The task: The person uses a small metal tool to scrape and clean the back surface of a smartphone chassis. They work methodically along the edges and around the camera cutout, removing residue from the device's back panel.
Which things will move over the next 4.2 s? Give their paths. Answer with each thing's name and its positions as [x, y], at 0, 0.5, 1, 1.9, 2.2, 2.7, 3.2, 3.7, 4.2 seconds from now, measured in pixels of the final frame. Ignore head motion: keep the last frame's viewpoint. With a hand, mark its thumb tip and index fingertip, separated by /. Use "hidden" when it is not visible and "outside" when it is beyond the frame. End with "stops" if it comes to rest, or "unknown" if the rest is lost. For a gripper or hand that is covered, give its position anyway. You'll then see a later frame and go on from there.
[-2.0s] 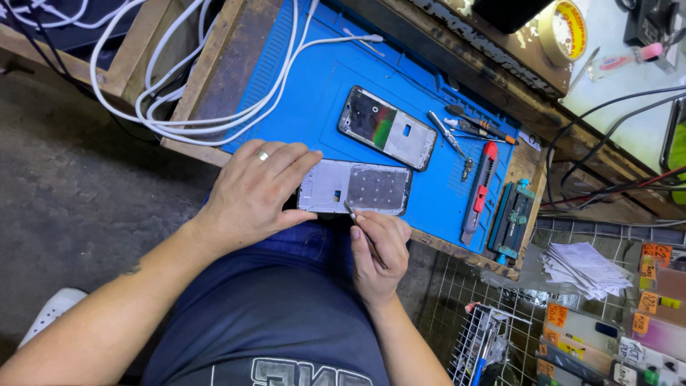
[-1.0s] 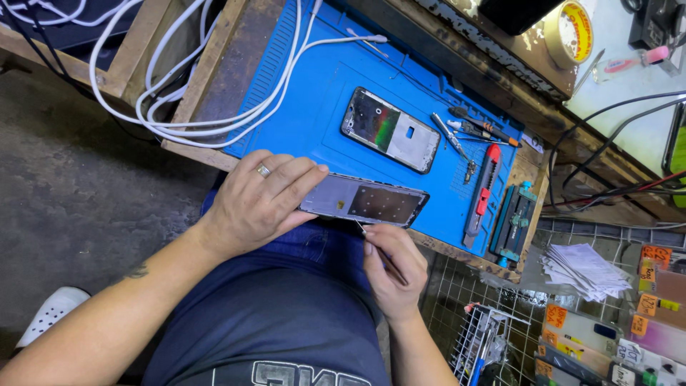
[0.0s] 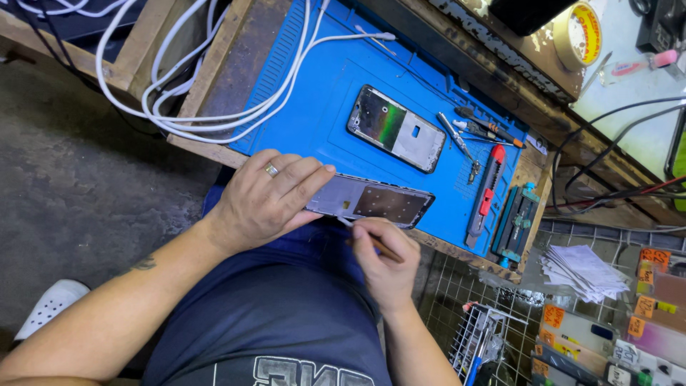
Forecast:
silver smartphone chassis with dotted dark panel: [368, 199] [379, 215] [390, 222] [361, 203] [361, 198] stops
small scraper knife with copper-brown handle: [372, 239] [443, 224] [450, 261] [440, 214] [449, 226] [354, 240] stops
left hand: [313, 219]/[330, 168] [321, 220]/[343, 194] [320, 212]/[338, 169] [326, 230]/[321, 156] [328, 225]/[319, 154] stops
right hand: [358, 229]/[357, 225] [416, 226]/[446, 201] [415, 256]/[424, 258] [416, 210]/[431, 191] [438, 237]/[446, 213] [343, 240]/[345, 229] [337, 229]/[340, 223] stops

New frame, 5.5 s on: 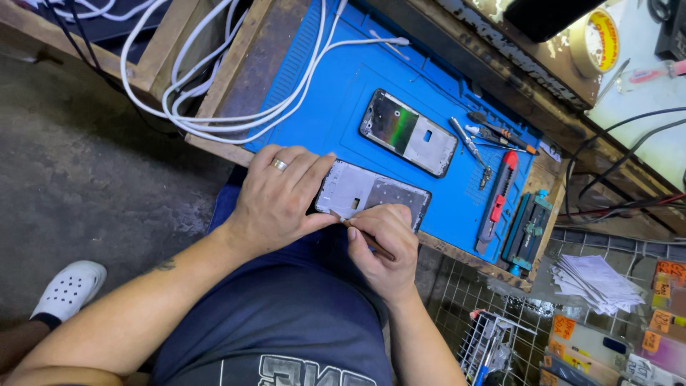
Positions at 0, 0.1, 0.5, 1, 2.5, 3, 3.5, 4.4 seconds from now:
small scraper knife with copper-brown handle: [366, 237] [365, 238] [365, 237] [382, 236] [357, 232] [357, 241] stops
right hand: [349, 228]/[353, 226] [350, 228]/[353, 225] [347, 229]/[351, 227] [364, 232]/[365, 224] [348, 235]/[347, 224] [337, 229]/[341, 225] stops

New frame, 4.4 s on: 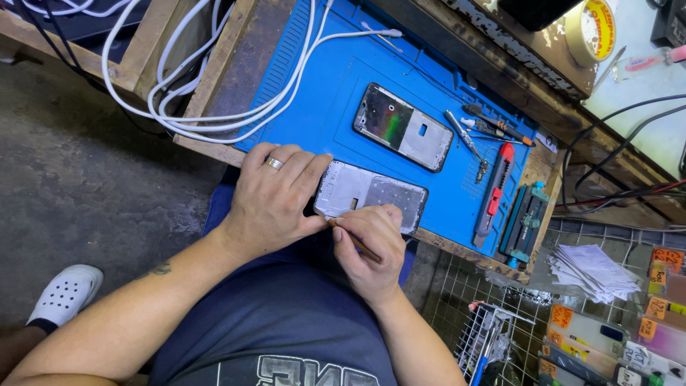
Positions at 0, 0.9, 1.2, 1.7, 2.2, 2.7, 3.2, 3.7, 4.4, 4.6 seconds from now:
silver smartphone chassis with dotted dark panel: [370, 197] [370, 196] [370, 197] [369, 198] [369, 198] [371, 195] [373, 208] [380, 205] [381, 215] [380, 216]
small scraper knife with copper-brown handle: [353, 239] [352, 238] [353, 237] [351, 218] [352, 215] [385, 203] [448, 245] [454, 244] [443, 262] [444, 262]
left hand: [330, 221]/[325, 155] [330, 219]/[325, 155] [332, 221]/[324, 155] [334, 221]/[323, 158] [331, 225]/[323, 160] [338, 223]/[323, 156] [343, 233]/[332, 165] [348, 230]/[349, 173] [352, 242]/[385, 185] [350, 241]/[382, 186]
right hand: [334, 228]/[339, 224] [333, 226]/[338, 222] [335, 221]/[338, 217] [336, 212]/[342, 205] [336, 207]/[342, 199] [377, 200]/[382, 188] [437, 238]/[443, 225] [441, 240]/[447, 230] [438, 249]/[440, 244] [439, 250]/[441, 244]

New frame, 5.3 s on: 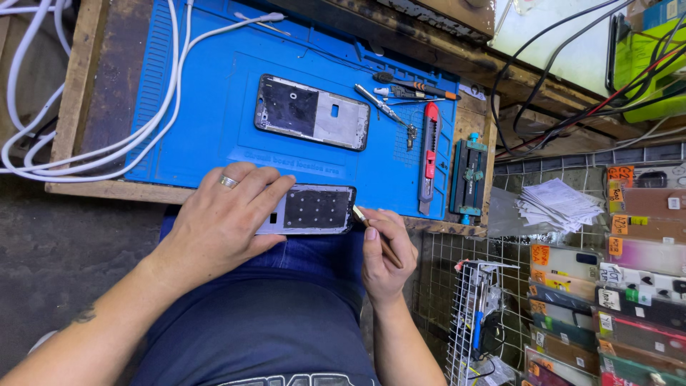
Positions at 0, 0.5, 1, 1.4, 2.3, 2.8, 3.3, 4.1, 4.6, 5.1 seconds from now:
small scraper knife with copper-brown handle: [378, 236] [376, 238] [370, 230] [369, 228] [376, 233] [382, 241] [382, 241] [377, 250] [375, 253] [373, 257]
right hand: [369, 226]/[370, 220] [366, 226]/[368, 221] [360, 217]/[366, 212] [361, 214]/[364, 207] [367, 225]/[370, 220] [375, 230]/[375, 224] [376, 229]/[376, 223] [371, 240]/[370, 238] [370, 245]/[371, 240] [368, 241]/[367, 243]

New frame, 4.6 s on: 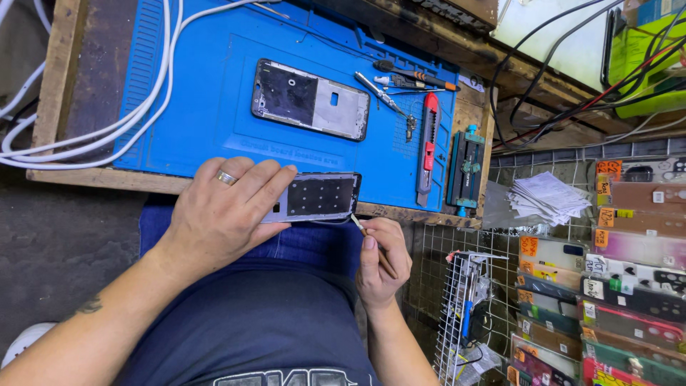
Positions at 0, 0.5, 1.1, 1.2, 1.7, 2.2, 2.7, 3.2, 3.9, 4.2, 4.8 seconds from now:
small scraper knife with copper-brown handle: [374, 244] [372, 248] [369, 248] [368, 243] [365, 236] [368, 237] [362, 236] stops
left hand: [283, 229]/[289, 170] [282, 231]/[288, 170] [291, 242]/[282, 178] [295, 247]/[281, 186] [299, 249]/[280, 185] [301, 245]/[279, 181] [300, 244]/[279, 182] [296, 247]/[280, 181] [296, 244]/[280, 179] [296, 242]/[280, 179] [295, 249]/[279, 180]
right hand: [370, 237]/[370, 231] [367, 233]/[366, 235] [364, 232]/[366, 231] [363, 228]/[366, 228] [358, 218]/[362, 219] [359, 220]/[363, 221] [355, 217]/[359, 218] [355, 213]/[359, 216] [359, 220]/[364, 222] [360, 221]/[363, 223] [356, 217]/[360, 218]

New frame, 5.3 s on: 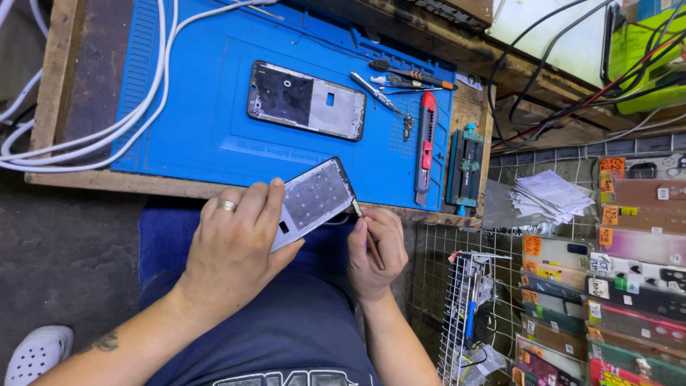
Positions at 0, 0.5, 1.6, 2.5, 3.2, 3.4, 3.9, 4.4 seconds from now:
silver smartphone chassis with dotted dark panel: [301, 206] [300, 209] [302, 208] [298, 209] [297, 208] [299, 209] [300, 209] [314, 191]
small scraper knife with copper-brown handle: [368, 236] [360, 235] [381, 213] [370, 212] [424, 247] [413, 250] [376, 238] [402, 223]
left hand: [296, 248]/[277, 180] [295, 252]/[278, 184] [295, 250]/[280, 184] [293, 252]/[278, 185] [293, 249]/[279, 185] [294, 248]/[278, 186] [294, 248]/[279, 185] [303, 231]/[280, 164]
right hand: [360, 219]/[364, 221] [352, 218]/[358, 217] [362, 210]/[371, 197] [363, 197]/[367, 188] [409, 235]/[414, 226] [399, 240]/[402, 221] [366, 227]/[370, 215] [384, 222]/[395, 198]

